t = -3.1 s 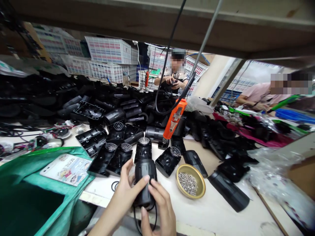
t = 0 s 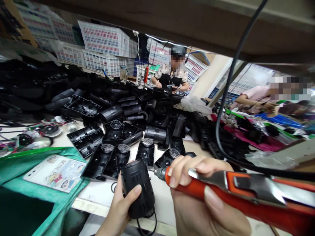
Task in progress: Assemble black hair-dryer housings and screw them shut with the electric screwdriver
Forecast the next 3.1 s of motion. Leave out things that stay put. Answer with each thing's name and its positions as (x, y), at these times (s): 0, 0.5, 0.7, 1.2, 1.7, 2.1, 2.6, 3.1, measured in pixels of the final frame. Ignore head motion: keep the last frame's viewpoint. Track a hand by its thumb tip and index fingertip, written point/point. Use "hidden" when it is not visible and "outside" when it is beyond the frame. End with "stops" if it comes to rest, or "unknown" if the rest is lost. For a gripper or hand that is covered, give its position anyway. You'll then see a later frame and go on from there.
orange electric screwdriver: (236, 193) (222, 193) (218, 192) (213, 182) (200, 182) (235, 184) (206, 214) (216, 228)
black hair-dryer housing with cord: (138, 188) (139, 188) (139, 188) (142, 186) (143, 187) (141, 179) (139, 178) (140, 181)
left hand: (140, 180)/(131, 165) (143, 179)/(133, 166) (143, 180)/(134, 166) (145, 175)/(139, 164) (151, 177)/(145, 166) (139, 169)/(138, 161) (138, 171)/(134, 164) (141, 173)/(135, 163)

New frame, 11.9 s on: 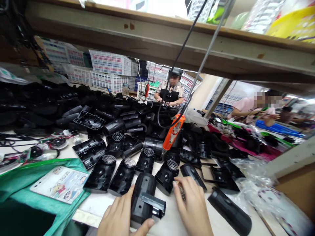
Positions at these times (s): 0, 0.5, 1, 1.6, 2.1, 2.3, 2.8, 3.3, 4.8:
orange electric screwdriver: (173, 132) (173, 132) (173, 132) (173, 132) (173, 132) (173, 132) (173, 132) (173, 132) (167, 161)
black U-shaped bracket: (154, 203) (152, 200) (153, 194) (155, 199) (155, 196) (156, 197) (158, 196) (156, 196) hidden
left hand: (142, 217)/(133, 186) (138, 215)/(136, 184) (141, 218)/(140, 184) (141, 220)/(139, 186) (139, 217)/(137, 188) (140, 213)/(139, 188) (149, 199)/(153, 193) (131, 195)/(132, 202) (128, 205)/(134, 199)
right hand: (174, 186)/(172, 183) (152, 201)/(147, 193) (154, 194)/(150, 188) (153, 199)/(150, 192) (184, 192)/(181, 194) (184, 190)/(181, 195) (168, 192)/(164, 191) (180, 143)/(175, 140) (144, 167)/(145, 162)

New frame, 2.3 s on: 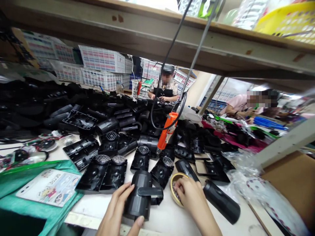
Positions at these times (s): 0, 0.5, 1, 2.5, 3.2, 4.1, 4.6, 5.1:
orange electric screwdriver: (167, 130) (167, 130) (167, 130) (159, 157) (175, 153) (185, 161) (231, 185) (228, 187)
black U-shaped bracket: (151, 193) (153, 192) (151, 192) hidden (150, 196) (151, 199) hidden hidden
left hand: (135, 210)/(134, 186) (144, 196)/(148, 189) (126, 193)/(127, 200) (123, 203)/(130, 197) (145, 217)/(142, 183) (140, 211)/(139, 181) (199, 189)/(200, 192) (194, 193)/(194, 188)
right hand: (179, 185)/(176, 190) (163, 187)/(158, 187) (174, 139)/(169, 136) (136, 165)/(138, 160) (151, 158)/(154, 155) (157, 163)/(159, 159) (206, 181)/(204, 177) (204, 182)/(201, 178)

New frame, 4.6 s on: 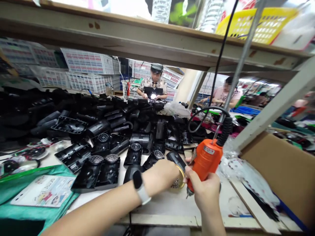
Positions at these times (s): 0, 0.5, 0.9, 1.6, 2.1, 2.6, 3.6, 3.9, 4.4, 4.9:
orange electric screwdriver: (204, 164) (203, 166) (208, 168) (185, 169) (185, 173) (204, 162) (206, 166) (194, 162) (188, 159) (180, 157)
black hair-dryer housing with cord: (132, 176) (132, 176) (132, 176) (132, 176) (132, 176) (130, 182) (135, 191) (133, 190) stops
black U-shaped bracket: hidden hidden hidden (135, 183) (135, 183) (139, 183) (127, 184) (125, 181) (124, 180) (122, 180)
left hand: (185, 174)/(185, 176) (183, 179)/(183, 175) (168, 187)/(171, 188) (133, 212)/(135, 211) (135, 213)/(136, 214) (142, 209)/(148, 201) (129, 208)/(130, 185) (128, 207)/(131, 184) (128, 207)/(133, 182) (128, 208)/(132, 182)
right hand: (186, 164)/(186, 162) (185, 166)/(185, 164) (186, 166)/(187, 161) (156, 173)/(159, 166) (154, 179)/(156, 172) (174, 166)/(178, 161) (175, 167)/(177, 163) (162, 165)/(165, 159) (157, 163)/(160, 157) (151, 162)/(153, 157)

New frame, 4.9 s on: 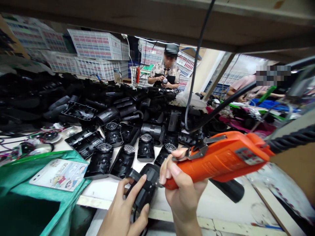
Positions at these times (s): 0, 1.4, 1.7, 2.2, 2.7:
orange electric screwdriver: (217, 160) (229, 167) (227, 168) (224, 169) (214, 158)
right hand: (173, 161)/(176, 155) (172, 162)/(178, 157) (172, 162)/(177, 157) (168, 162)/(173, 157) (162, 159)/(167, 155)

